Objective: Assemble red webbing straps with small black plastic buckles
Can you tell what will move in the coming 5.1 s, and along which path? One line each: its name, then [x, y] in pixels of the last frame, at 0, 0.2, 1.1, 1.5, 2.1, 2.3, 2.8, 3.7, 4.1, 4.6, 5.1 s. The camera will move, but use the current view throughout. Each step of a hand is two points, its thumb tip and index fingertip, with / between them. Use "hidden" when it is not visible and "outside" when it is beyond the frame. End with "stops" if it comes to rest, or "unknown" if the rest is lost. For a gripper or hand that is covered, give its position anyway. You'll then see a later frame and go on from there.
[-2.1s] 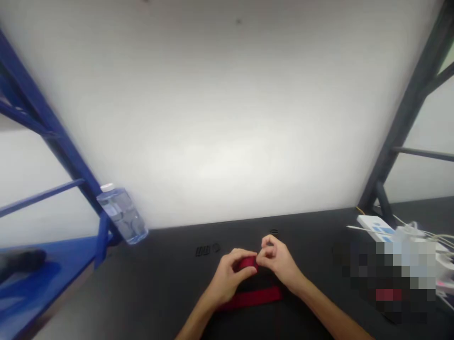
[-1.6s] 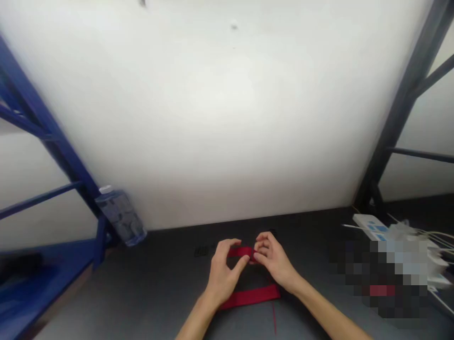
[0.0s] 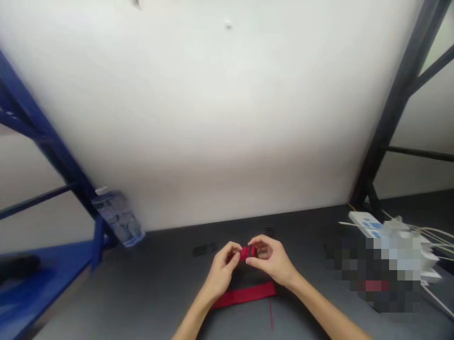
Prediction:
red webbing strap with black buckles: [246, 252] [243, 250] [238, 256] [236, 258] [238, 258] [239, 257] [244, 253] [243, 245] [234, 246] stops
red webbing strap: [240, 296] [240, 296] [240, 296] [240, 296] [240, 296] [240, 296] [240, 296] [240, 296] [240, 296] [252, 288] [259, 291]
left hand: [240, 252]/[243, 255] [238, 250]/[238, 250] [234, 256]/[237, 256] [237, 261]/[238, 252] [242, 262]/[245, 256] [242, 262]/[245, 257] [241, 263]/[251, 253] [240, 256]/[247, 244] [256, 278]/[256, 275] [263, 297]/[263, 288] [266, 301]/[263, 296]
right hand: [249, 262]/[250, 247] [252, 259]/[252, 243] [257, 251]/[259, 249] [257, 252]/[256, 252] [254, 258]/[253, 260] [254, 257]/[253, 260] [256, 255]/[252, 258] [268, 242]/[264, 241] [281, 238]/[281, 242] [276, 244]/[279, 243] [275, 243]/[278, 245]

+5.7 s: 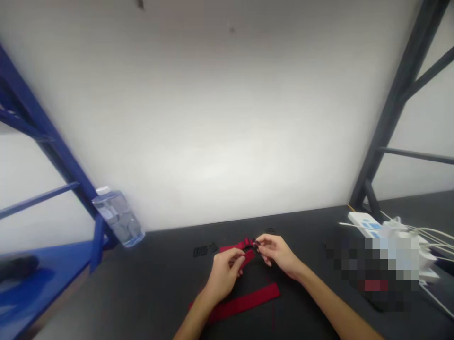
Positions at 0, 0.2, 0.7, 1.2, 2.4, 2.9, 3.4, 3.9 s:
red webbing strap: [245, 258] [245, 260] [209, 284] [247, 263] [249, 260] [254, 257] [247, 263] [250, 259]
black plastic loop buckle: [255, 246] [252, 248] [252, 252] [250, 254] hidden hidden hidden hidden
left hand: [244, 258]/[247, 261] [245, 257]/[247, 261] [244, 259]/[247, 263] [246, 258]/[249, 261] [247, 261]/[244, 254] [238, 257]/[234, 248] [241, 257]/[241, 250] [212, 251]/[212, 243]
right hand: [258, 248]/[257, 246] [255, 250]/[255, 251] [254, 252]/[254, 257] [252, 259]/[252, 259] [254, 252]/[255, 256] [277, 241]/[282, 246] [250, 267]/[251, 268] [253, 259]/[256, 265]

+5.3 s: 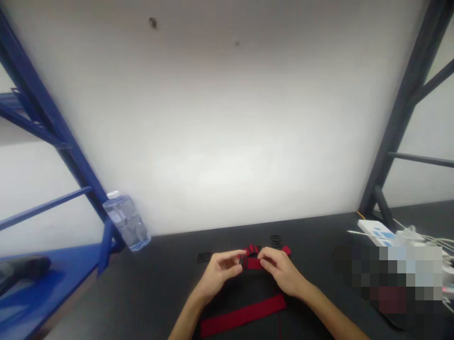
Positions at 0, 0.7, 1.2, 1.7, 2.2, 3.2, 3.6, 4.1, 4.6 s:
red webbing strap: [256, 264] [254, 267] [249, 268] [252, 266] [252, 266] [255, 269] [249, 267] [246, 266] [246, 268]
black plastic slider buckle: [243, 262] [251, 267] [248, 265] [246, 262] [247, 263] [250, 268] [258, 265] stops
left hand: [244, 268]/[247, 255] [247, 269]/[251, 259] [253, 271]/[251, 263] [248, 264]/[246, 263] [249, 265]/[248, 264] [251, 270]/[246, 269] [244, 273]/[239, 271] [232, 276]/[229, 275] [234, 261]/[232, 259]
right hand: [262, 260]/[261, 267] [258, 262]/[258, 269] [254, 268]/[251, 262] [257, 261]/[264, 270] [258, 263]/[265, 270] [254, 280]/[251, 259] [261, 273]/[257, 260] [266, 268]/[258, 257] [263, 267]/[257, 255]

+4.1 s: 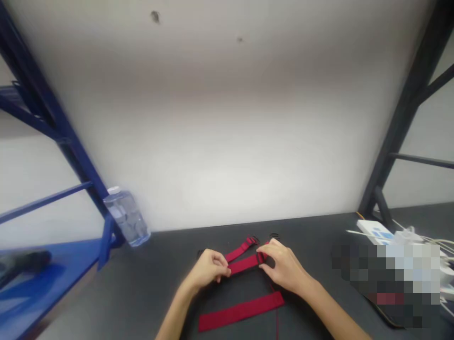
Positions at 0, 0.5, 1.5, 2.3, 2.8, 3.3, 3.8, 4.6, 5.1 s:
red webbing strap: [245, 263] [245, 266] [251, 267] [245, 269] [249, 268] [248, 268] [257, 265] [256, 262] [256, 259]
black plastic slider buckle: [260, 258] [259, 260] [256, 264] [256, 264] [255, 265] [254, 265] [253, 266] [251, 263] [251, 259]
left hand: [231, 273]/[228, 272] [233, 258]/[231, 256] [245, 267]/[246, 259] [234, 263]/[238, 253] [257, 273]/[257, 262] [256, 274]/[257, 265] [253, 274]/[254, 259] [251, 270]/[251, 257] [250, 265]/[248, 256]
right hand: [265, 266]/[257, 254] [262, 264]/[256, 253] [260, 274]/[256, 260] [266, 269]/[260, 262] [267, 269]/[258, 265] [264, 270]/[259, 266] [273, 255]/[271, 253] [271, 258]/[269, 256] [274, 263]/[266, 261]

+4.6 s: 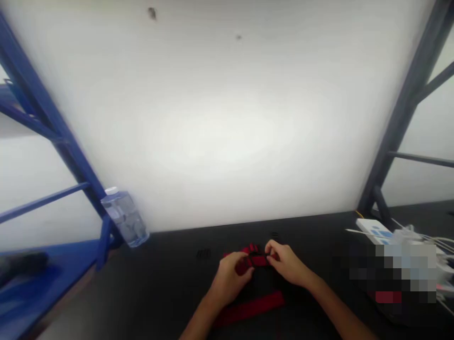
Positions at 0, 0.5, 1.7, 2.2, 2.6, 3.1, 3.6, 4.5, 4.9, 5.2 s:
red webbing strap: [256, 262] [256, 259] [253, 271] [256, 266] [255, 269] [255, 266] [250, 264] [248, 263] [248, 266] [245, 260]
black plastic slider buckle: [250, 263] [251, 259] [254, 271] [256, 262] [256, 266] [255, 264] [253, 262] [255, 263] hidden hidden
left hand: [251, 270]/[251, 257] [250, 265]/[247, 256] [254, 266]/[255, 265] [256, 271]/[256, 259] [258, 276]/[257, 262] [258, 273]/[259, 266] [257, 272]/[254, 261] [256, 270]/[254, 258] [259, 275]/[257, 262] [254, 264]/[250, 257]
right hand: [271, 258]/[269, 256] [273, 263]/[266, 261] [258, 271]/[263, 279] [258, 263]/[262, 271] [262, 259]/[259, 257] [260, 257]/[260, 261] [261, 253]/[262, 253] [258, 260]/[258, 260] [257, 264]/[262, 256] [258, 259]/[264, 253]

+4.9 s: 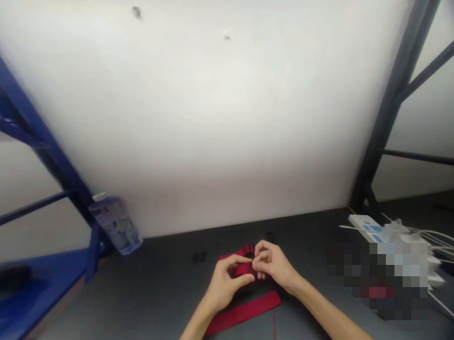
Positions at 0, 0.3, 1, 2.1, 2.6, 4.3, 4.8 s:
left hand: [255, 278]/[253, 264] [249, 267]/[245, 259] [245, 263]/[245, 275] [242, 262]/[243, 256] [233, 265]/[232, 269] unknown
right hand: [252, 266]/[257, 258] [253, 261]/[259, 254] [250, 267]/[251, 255] [254, 272]/[254, 257] [261, 264]/[264, 251] [278, 245]/[282, 248] [279, 246]/[283, 248]

